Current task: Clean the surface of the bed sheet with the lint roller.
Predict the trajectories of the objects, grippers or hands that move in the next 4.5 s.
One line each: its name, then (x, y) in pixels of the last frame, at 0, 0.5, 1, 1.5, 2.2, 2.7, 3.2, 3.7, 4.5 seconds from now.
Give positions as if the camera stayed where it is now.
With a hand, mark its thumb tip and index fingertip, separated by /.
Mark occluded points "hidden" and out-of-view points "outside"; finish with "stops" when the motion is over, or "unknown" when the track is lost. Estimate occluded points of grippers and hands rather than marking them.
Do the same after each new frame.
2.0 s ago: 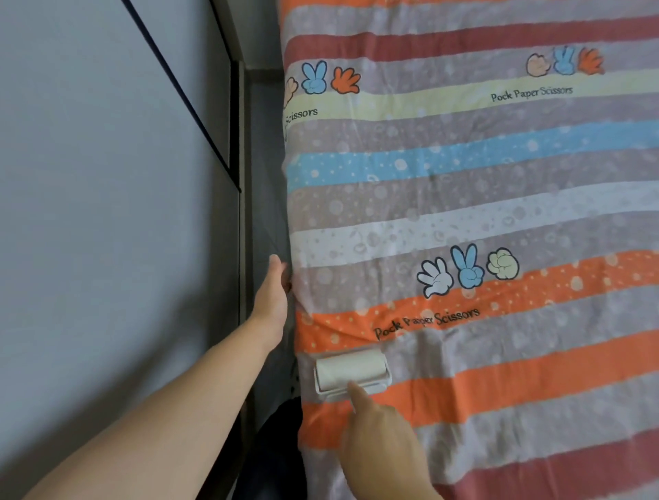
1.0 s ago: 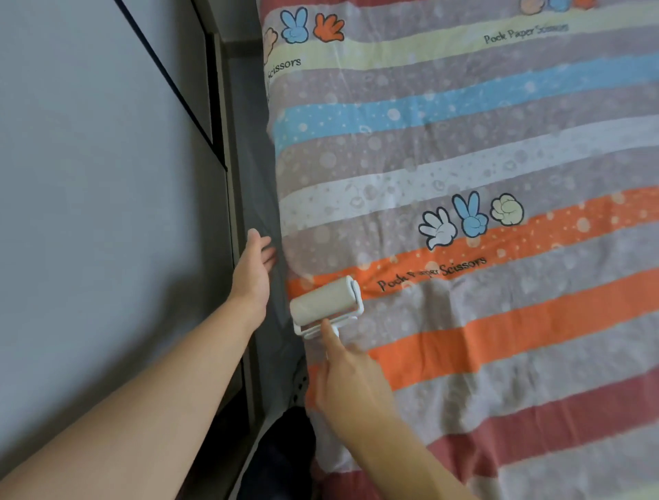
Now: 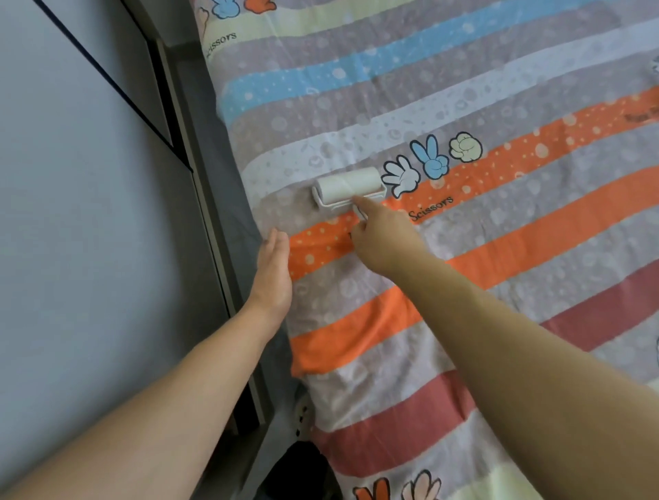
white lint roller: (350, 191) (414, 360) (478, 235) (480, 320) (499, 359) (442, 339) outside (371, 339) outside
left hand: (281, 223)/(282, 225) (296, 252)/(280, 244) (379, 298)/(361, 252) (377, 313)/(356, 267) (368, 372)/(332, 329) (364, 374)/(333, 328) (362, 390)/(307, 352) (322, 378)/(321, 355) (305, 420)/(339, 403)
right hand: (363, 215)/(355, 187) (430, 400)/(415, 356) (492, 267)/(477, 236) (491, 360)/(478, 327) (519, 399)/(496, 357) (451, 374)/(438, 353) outside (382, 374)/(369, 338) outside

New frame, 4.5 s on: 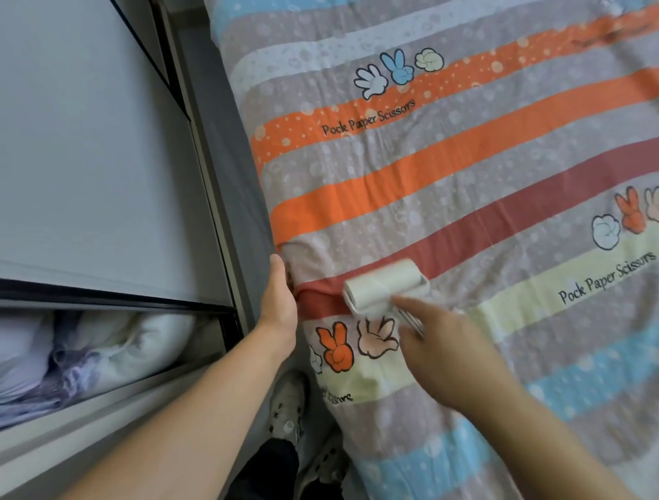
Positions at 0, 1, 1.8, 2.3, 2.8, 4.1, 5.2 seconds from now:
white lint roller: (386, 289) (398, 399) (478, 417) (470, 334) (431, 439) outside outside
left hand: (277, 252)/(310, 257) (327, 278)/(308, 262) (412, 344)/(414, 317) (361, 320)/(374, 283) (368, 344)/(365, 312) (368, 388)/(367, 355) (457, 487)/(462, 445)
right hand: (407, 326)/(386, 293) (409, 442)/(397, 396) (482, 458)/(476, 418) (480, 370)/(472, 335) (439, 484)/(431, 438) outside outside

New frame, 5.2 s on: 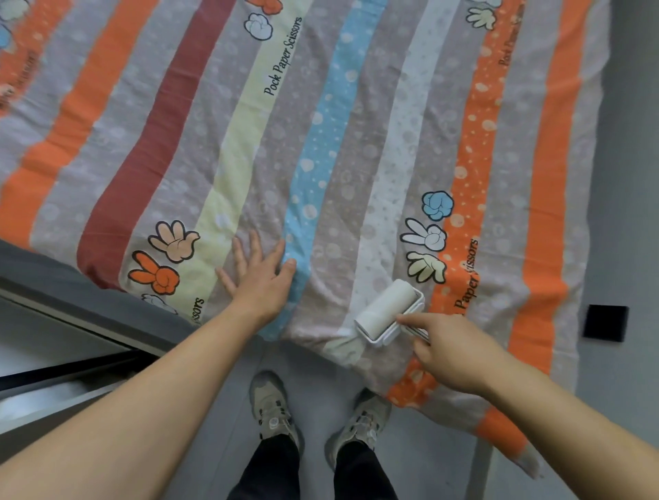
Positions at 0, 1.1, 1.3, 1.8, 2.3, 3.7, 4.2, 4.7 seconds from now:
white lint roller: (390, 312) (448, 322) (340, 295) (360, 349) (327, 329) (518, 328) (540, 250) (612, 346)
left hand: (291, 257)/(284, 235) (304, 273)/(302, 258) (247, 266)/(250, 254) (244, 281)/(253, 279) (262, 271)/(273, 275) (430, 286)/(419, 258) (464, 280)/(449, 245) (478, 304)/(468, 264)
right hand: (414, 332)/(391, 311) (474, 347)/(449, 321) (364, 320)/(342, 289) (383, 384)/(364, 345) (349, 357)/(331, 324) (544, 354)/(519, 338) (554, 270)/(535, 254) (642, 362)/(612, 343)

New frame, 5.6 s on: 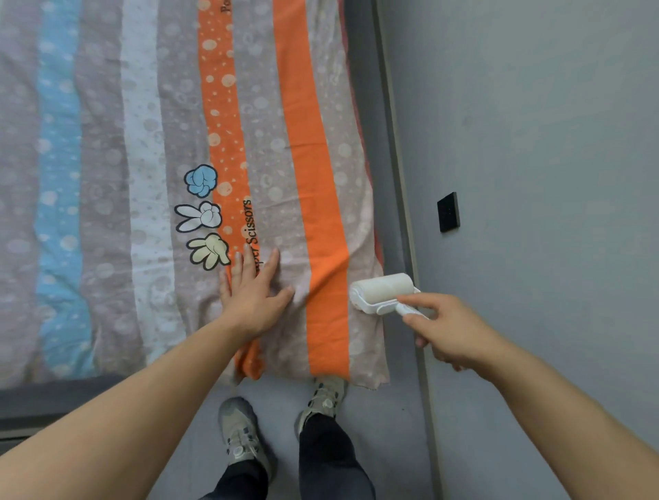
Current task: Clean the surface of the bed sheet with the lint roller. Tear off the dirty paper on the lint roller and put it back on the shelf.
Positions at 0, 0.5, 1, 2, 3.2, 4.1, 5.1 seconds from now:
white lint roller: (385, 295) (353, 308) (329, 303) (216, 292) (268, 368) (376, 385) hidden
left hand: (290, 286)/(275, 247) (267, 314)/(262, 276) (236, 326)/(229, 284) (168, 326)/(180, 291) (164, 352)/(170, 325) (271, 357)/(268, 321) unknown
right hand: (404, 308)/(391, 295) (359, 335)/(357, 309) (339, 333)/(338, 300) (241, 319)/(228, 293) (290, 397)/(271, 366) (403, 411)/(383, 385) unknown

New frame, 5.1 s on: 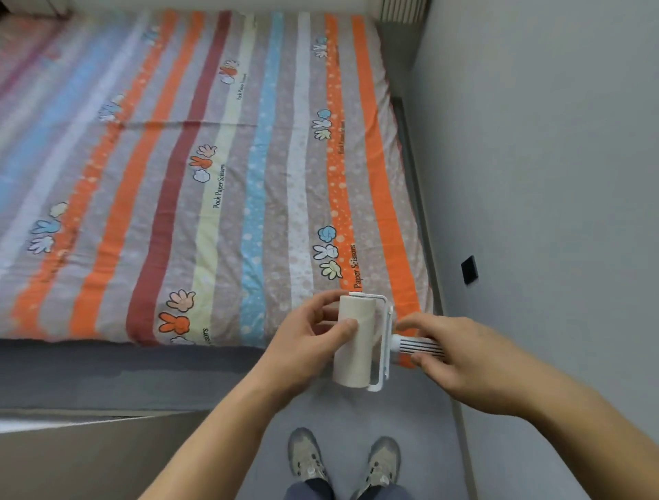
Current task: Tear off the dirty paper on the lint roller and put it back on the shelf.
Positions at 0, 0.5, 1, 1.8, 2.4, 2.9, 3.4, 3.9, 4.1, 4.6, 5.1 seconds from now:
white lint roller: (366, 341) (260, 337) (282, 358) (283, 497) outside outside outside outside outside (230, 485) outside
left hand: (354, 321)/(356, 298) (237, 299)/(263, 282) (244, 327)/(268, 298) (228, 482)/(236, 413) outside outside outside outside outside outside outside
right hand: (410, 351)/(391, 321) (289, 332)/(274, 305) (314, 342)/(297, 319) (320, 478)/(292, 435) outside outside outside/(249, 496) outside/(247, 476) outside/(242, 482) (260, 468)/(242, 432) outside

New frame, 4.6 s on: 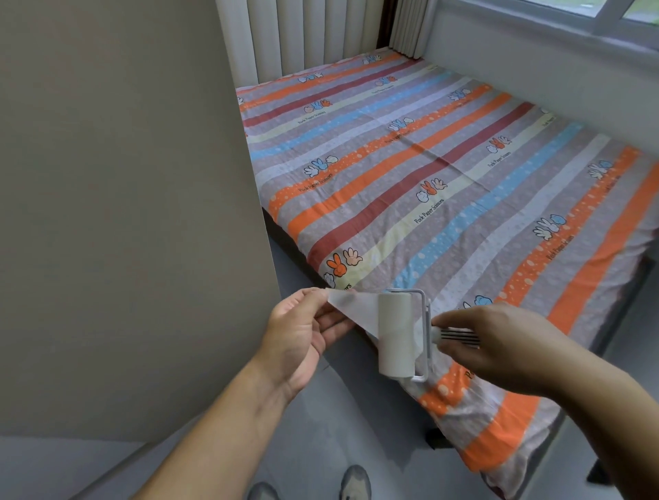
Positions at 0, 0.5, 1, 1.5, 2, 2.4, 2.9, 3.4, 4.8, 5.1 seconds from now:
white lint roller: (405, 335) (355, 336) (303, 338) (227, 362) (59, 448) outside outside outside outside outside
sheet of sticky lint paper: (357, 308) (314, 352) (254, 365) (173, 402) outside outside outside outside outside outside
left hand: (332, 293)/(336, 295) (330, 338)/(314, 324) (245, 360)/(256, 353) (188, 394)/(172, 389) outside outside outside outside outside outside
right hand: (435, 339)/(425, 321) (385, 332)/(374, 318) (329, 334)/(319, 317) (250, 351)/(244, 341) (91, 435)/(88, 417) outside outside outside outside outside

